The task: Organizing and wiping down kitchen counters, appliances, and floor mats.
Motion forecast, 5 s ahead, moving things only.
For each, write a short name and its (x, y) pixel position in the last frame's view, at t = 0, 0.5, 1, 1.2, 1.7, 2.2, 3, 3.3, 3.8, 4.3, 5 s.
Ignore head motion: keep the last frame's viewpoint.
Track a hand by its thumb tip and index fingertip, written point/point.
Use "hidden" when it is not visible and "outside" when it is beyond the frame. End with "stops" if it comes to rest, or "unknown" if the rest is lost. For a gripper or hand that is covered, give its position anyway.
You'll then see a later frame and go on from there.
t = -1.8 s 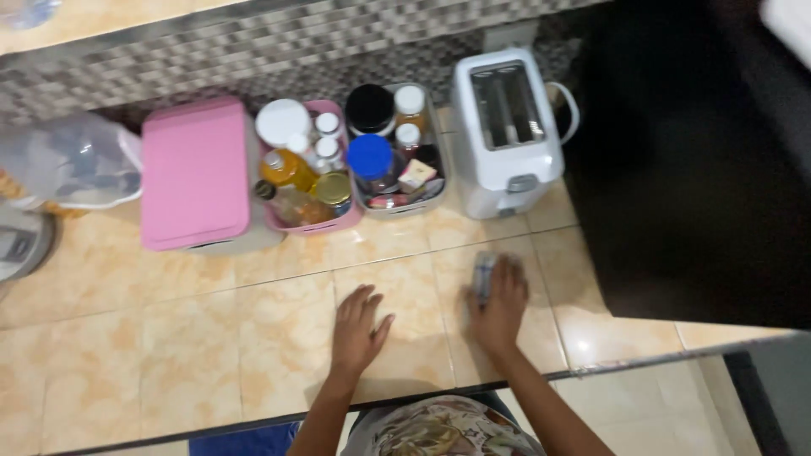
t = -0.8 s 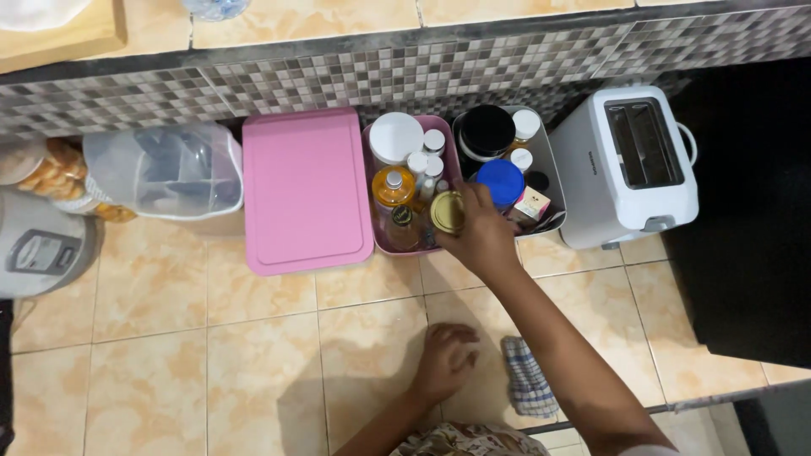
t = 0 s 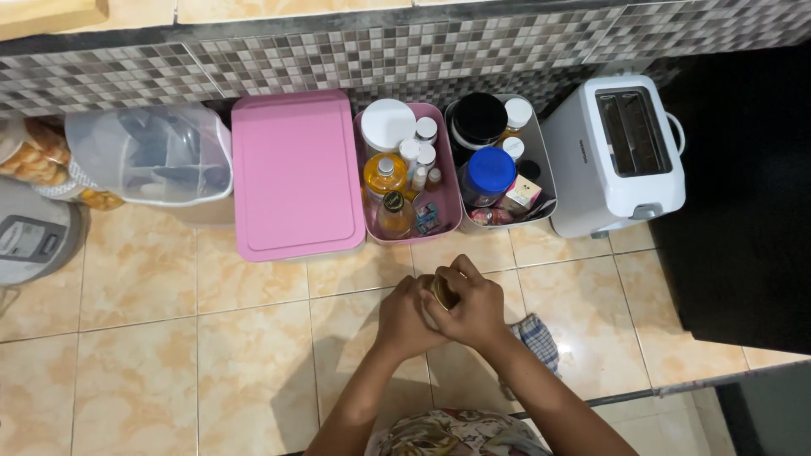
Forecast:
small clear glass jar: (433, 299) (392, 304) (409, 302) (413, 302) (410, 302) (410, 302) (401, 287) (402, 294) (400, 290) (391, 292) (408, 310)
gold metal jar lid: (445, 290) (447, 286) (436, 296) (436, 296) (436, 296) (436, 296) (436, 296) (436, 296) (436, 296) (428, 292) (423, 298)
small blue packets: (427, 218) (427, 218) (427, 218) hidden hidden hidden (398, 286) (398, 292) (395, 290) (389, 295) hidden
left hand: (451, 322)/(435, 291) (412, 327)/(400, 285) (420, 319)/(406, 276) (421, 320)/(410, 275) (423, 321)/(408, 278) (422, 320)/(408, 277) (424, 301)/(401, 263) (422, 306)/(399, 270) (419, 302)/(397, 265) (413, 307)/(395, 272) (424, 335)/(415, 289)
right hand: (423, 298)/(434, 282) (434, 293)/(438, 265) (424, 223)/(418, 210) (419, 206)/(404, 199) (411, 210)/(397, 199) (413, 211)/(400, 201) (426, 234)/(422, 221) (404, 220)/(399, 206) (424, 205)/(429, 200) (421, 285)/(418, 261) (421, 320)/(410, 272)

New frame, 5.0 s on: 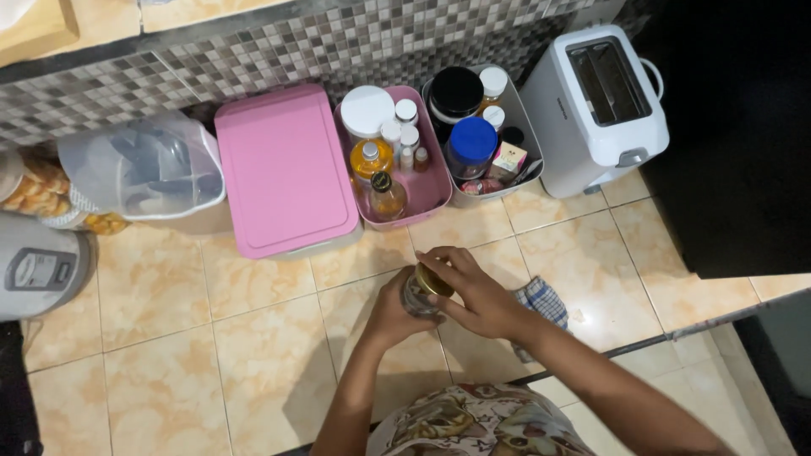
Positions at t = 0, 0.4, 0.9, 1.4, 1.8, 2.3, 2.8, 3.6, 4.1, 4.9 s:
small clear glass jar: (422, 295) (419, 322) (418, 286) (407, 286) (398, 286) (396, 288) (400, 283) (412, 284) (420, 287) (409, 294)
gold metal jar lid: (435, 279) (429, 319) (423, 282) (437, 253) (439, 277) (445, 278) (445, 278) (445, 278) (437, 280) (423, 284)
white printed sachet: hidden hidden hidden hidden hidden hidden (434, 241) (411, 283) (420, 287) (406, 294)
left hand: (441, 316)/(426, 273) (438, 351)/(442, 308) (438, 298)/(421, 268) (428, 305)/(406, 266) (423, 299)/(395, 266) (418, 301)/(392, 268) (419, 297)/(393, 262) (435, 300)/(411, 261) (440, 305)/(419, 265) (426, 310)/(405, 270)
right hand: (436, 299)/(419, 254) (426, 337)/(406, 300) (413, 297)/(412, 257) (430, 255)/(432, 239) (430, 289)/(426, 256) (433, 222)/(426, 216) (443, 247)/(437, 236) (422, 281)/(411, 272) (423, 279)/(426, 262) (427, 308)/(410, 260)

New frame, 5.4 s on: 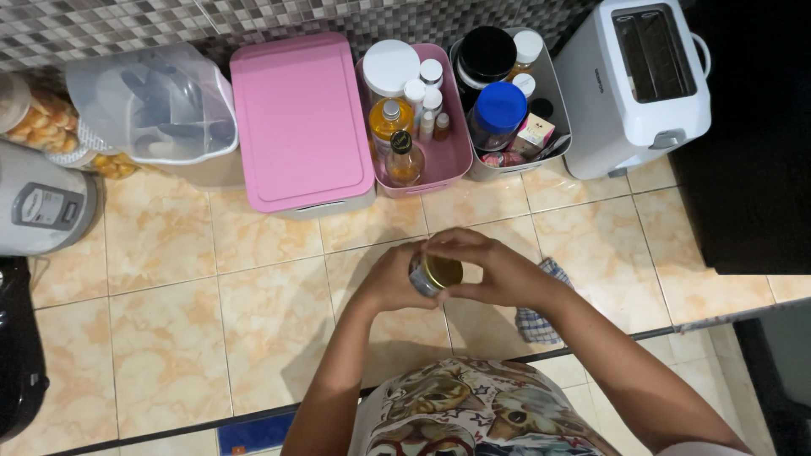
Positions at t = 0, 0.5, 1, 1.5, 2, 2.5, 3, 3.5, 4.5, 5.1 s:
blue and white checked cloth: (542, 301) (542, 301) (542, 301) (542, 301) (542, 301) (528, 294) (488, 234) (634, 236) outside (752, 287)
small clear glass jar: (428, 274) (435, 284) (434, 256) (445, 151) (432, 154) (446, 152) stops
gold metal jar lid: (442, 267) (443, 262) (440, 246) (457, 149) (434, 145) (444, 142) stops
left hand: (433, 307)/(439, 263) (449, 296)/(449, 255) (455, 279)/(442, 236) (453, 290)/(430, 251) (454, 289)/(433, 250) (455, 288)/(435, 251) (437, 280)/(422, 253) (607, 293)/(601, 249) (619, 304)/(621, 275) (603, 291)/(609, 264)
right hand: (446, 301)/(421, 253) (428, 270)/(424, 249) (423, 269)/(417, 229) (447, 174)/(442, 127) (447, 159)/(421, 137) (520, 299)/(531, 266) (444, 257)/(462, 215) (594, 254)/(597, 224) (801, 272)/outside (704, 298)/(704, 272)

